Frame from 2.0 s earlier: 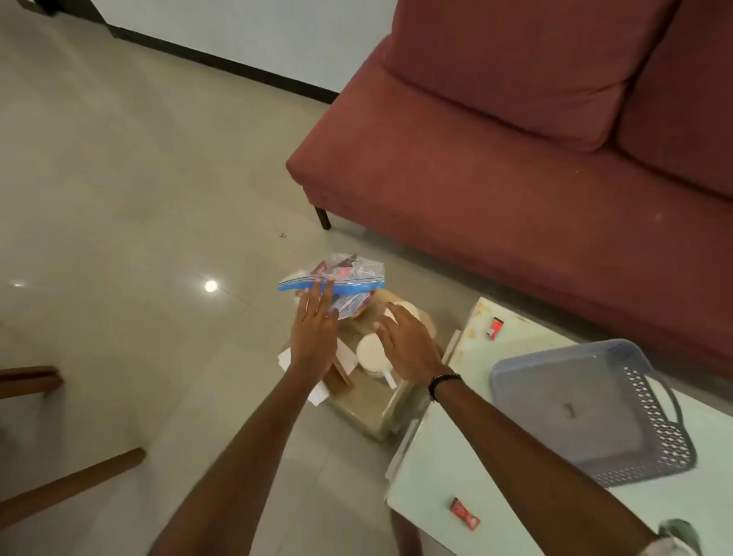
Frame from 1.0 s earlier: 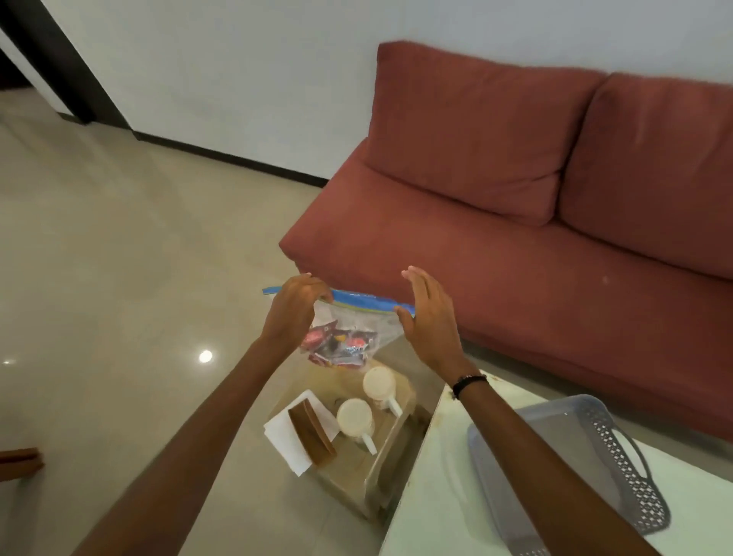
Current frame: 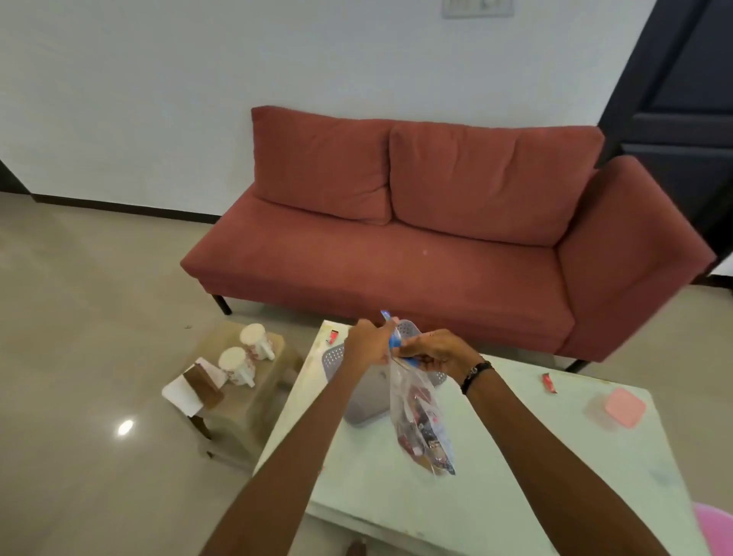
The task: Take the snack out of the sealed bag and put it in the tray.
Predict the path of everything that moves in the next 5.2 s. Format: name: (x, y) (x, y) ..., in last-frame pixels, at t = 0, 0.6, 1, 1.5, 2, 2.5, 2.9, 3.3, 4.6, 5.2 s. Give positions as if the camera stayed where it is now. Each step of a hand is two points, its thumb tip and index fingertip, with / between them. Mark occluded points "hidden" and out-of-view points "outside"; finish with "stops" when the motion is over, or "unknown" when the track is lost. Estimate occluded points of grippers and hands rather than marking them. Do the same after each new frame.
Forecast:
clear zip bag with blue seal: (417, 407) (396, 381) (380, 395) (363, 375) (358, 386) (364, 372) (358, 373) (369, 375) (362, 394) (359, 382)
left hand: (396, 318)/(380, 342) (404, 350)/(391, 357) (388, 355)/(383, 359) (375, 353)/(366, 363) (361, 347)/(365, 359) (363, 339)/(364, 351) (363, 331)/(357, 339) (368, 341)/(364, 344) (345, 335)/(347, 340) (326, 338)/(331, 342)
right hand: (396, 355)/(403, 352) (404, 346)/(400, 362) (399, 354)/(395, 355) (368, 367)/(367, 365) (368, 355)/(361, 363) (372, 344)/(373, 350) (364, 355)/(370, 363) (379, 338)/(383, 343) (364, 386)/(369, 387) (358, 394)/(363, 391)

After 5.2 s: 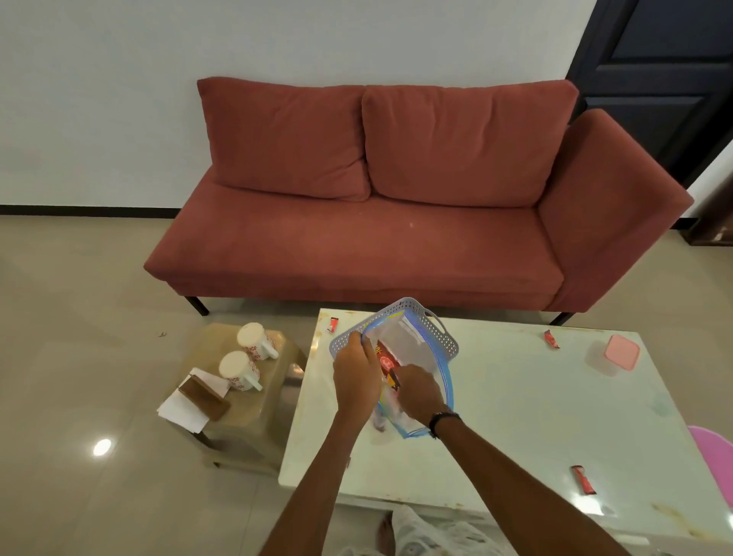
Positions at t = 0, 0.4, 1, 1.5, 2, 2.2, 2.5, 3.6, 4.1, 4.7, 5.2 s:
clear zip bag with blue seal: (403, 371) (402, 348) (382, 321) (385, 333) (389, 336) (394, 340) (387, 345) (390, 338) (383, 342) (381, 350) (367, 342)
black and white salted peanuts packet: hidden (396, 319) (425, 280) (414, 314) stops
red and yellow snack packet: hidden hidden (373, 326) (373, 326) (373, 326) (373, 348) (367, 349) (435, 331) (438, 337) stops
red and yellow snack packet: hidden hidden hidden hidden hidden hidden hidden (381, 349) (381, 349) (381, 336) (382, 326)
left hand: (364, 331)/(365, 335) (357, 311)/(365, 321) (344, 308)/(351, 321) (351, 319)/(359, 333) (359, 319)/(365, 328) (360, 324)/(366, 333) (355, 329)/(363, 340) (366, 329)/(368, 341) (373, 339)/(367, 338) (363, 350)/(359, 348) (356, 339)/(345, 334)
right hand: (396, 383)/(398, 379) (416, 296)/(416, 299) (440, 261)/(441, 265) (423, 300)/(424, 304) (392, 323)/(389, 327) (383, 339)/(381, 337) (370, 349)/(375, 343) (442, 320)/(446, 324) (425, 306)/(421, 307) (360, 351)/(366, 352) (391, 320)/(392, 321)

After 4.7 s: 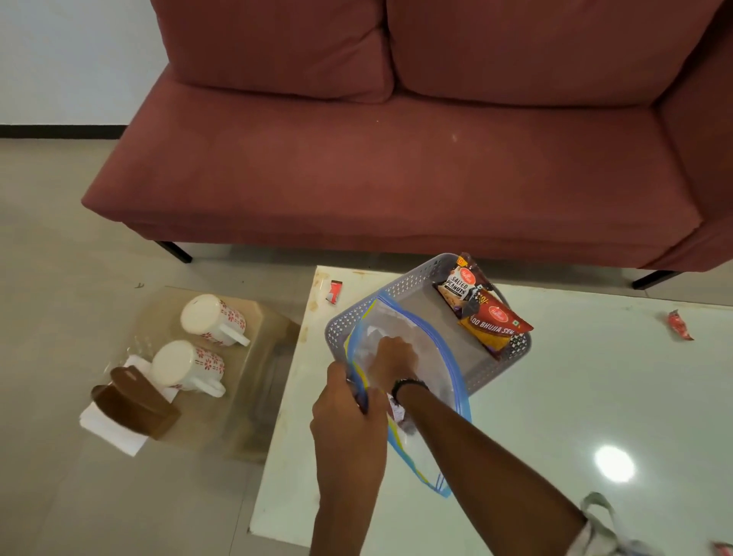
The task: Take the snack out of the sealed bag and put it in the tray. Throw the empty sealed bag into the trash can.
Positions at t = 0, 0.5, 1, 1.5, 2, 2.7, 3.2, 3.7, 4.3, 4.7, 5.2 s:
clear zip bag with blue seal: (407, 384) (379, 361) (390, 356) (395, 361) (491, 357) outside outside outside outside outside outside
red and yellow snack packet: (409, 353) (411, 335) (485, 288) (471, 331) stops
left hand: (371, 382)/(363, 379) (359, 358)/(338, 345) (361, 349)/(342, 337) (369, 354)/(349, 337) (472, 353)/(445, 325) outside outside outside outside outside outside
right hand: (371, 351)/(380, 349) (433, 332)/(432, 330) (509, 288)/(512, 289) (495, 330)/(495, 323) (491, 463)/(525, 402) unknown

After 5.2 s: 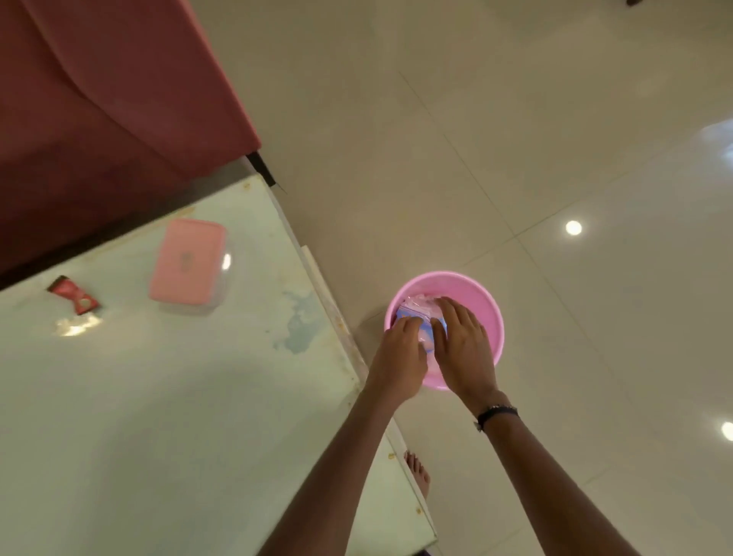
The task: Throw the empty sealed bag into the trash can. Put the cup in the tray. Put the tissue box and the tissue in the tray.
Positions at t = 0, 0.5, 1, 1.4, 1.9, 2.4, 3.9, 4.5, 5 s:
clear zip bag with blue seal: (421, 321) (432, 343) (432, 343) (432, 343) hidden hidden hidden hidden hidden
left hand: (418, 339)/(422, 316) outside unknown
right hand: (438, 322)/(439, 305) outside unknown

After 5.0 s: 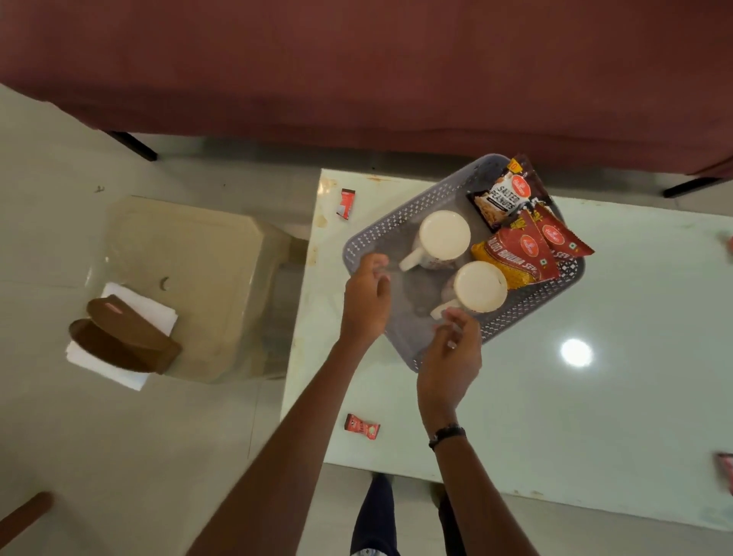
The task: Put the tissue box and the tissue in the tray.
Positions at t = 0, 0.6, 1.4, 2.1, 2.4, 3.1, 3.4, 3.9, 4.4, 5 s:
brown wooden tissue holder: (124, 337) (117, 335) (243, 270) (396, 299) stops
stack of white tissues: (133, 312) (133, 312) (133, 312) (133, 312) (133, 312) (133, 312) (138, 326) (143, 322) (289, 308) (396, 284)
left hand: (382, 275)/(386, 259) (107, 366)/(93, 350) (241, 297)/(225, 267) (407, 314)/(382, 283) (411, 316)/(384, 285) (142, 353)/(107, 354) (119, 349)/(84, 376) (114, 342)/(112, 335) (252, 323)/(246, 308) (397, 299)/(376, 285)
right hand: (451, 327)/(447, 312) (136, 342)/(119, 328) (256, 298)/(237, 266) (417, 323)/(411, 290) (415, 325)/(415, 294) (189, 316)/(175, 299) (142, 324)/(124, 306) (153, 334)/(142, 319) (264, 316)/(276, 301) (412, 288)/(416, 277)

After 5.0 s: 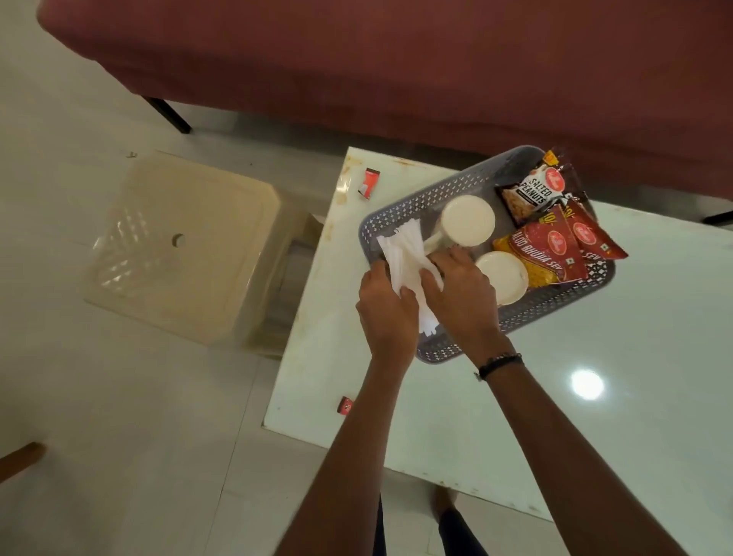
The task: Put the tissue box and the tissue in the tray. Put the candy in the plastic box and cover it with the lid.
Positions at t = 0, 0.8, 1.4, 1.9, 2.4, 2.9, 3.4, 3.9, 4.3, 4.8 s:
stack of white tissues: (410, 271) (412, 279) (505, 348) stops
gray perforated plastic tray: (484, 252) (484, 252) (484, 252) (481, 261) (594, 291) (639, 379) (606, 373) (603, 371) (607, 370) (615, 373)
left hand: (409, 277)/(390, 260) (417, 278)/(403, 271) (388, 293)/(372, 288) (400, 289)/(392, 290) (464, 299)/(453, 291) (528, 350)/(508, 338) (509, 348)/(507, 343) (500, 346)/(488, 334) (498, 344)/(490, 332) (500, 338)/(499, 325)
right hand: (427, 266)/(433, 257) (424, 281)/(431, 273) (620, 189)/(608, 186) (605, 206)/(595, 210) outside outside outside outside outside outside

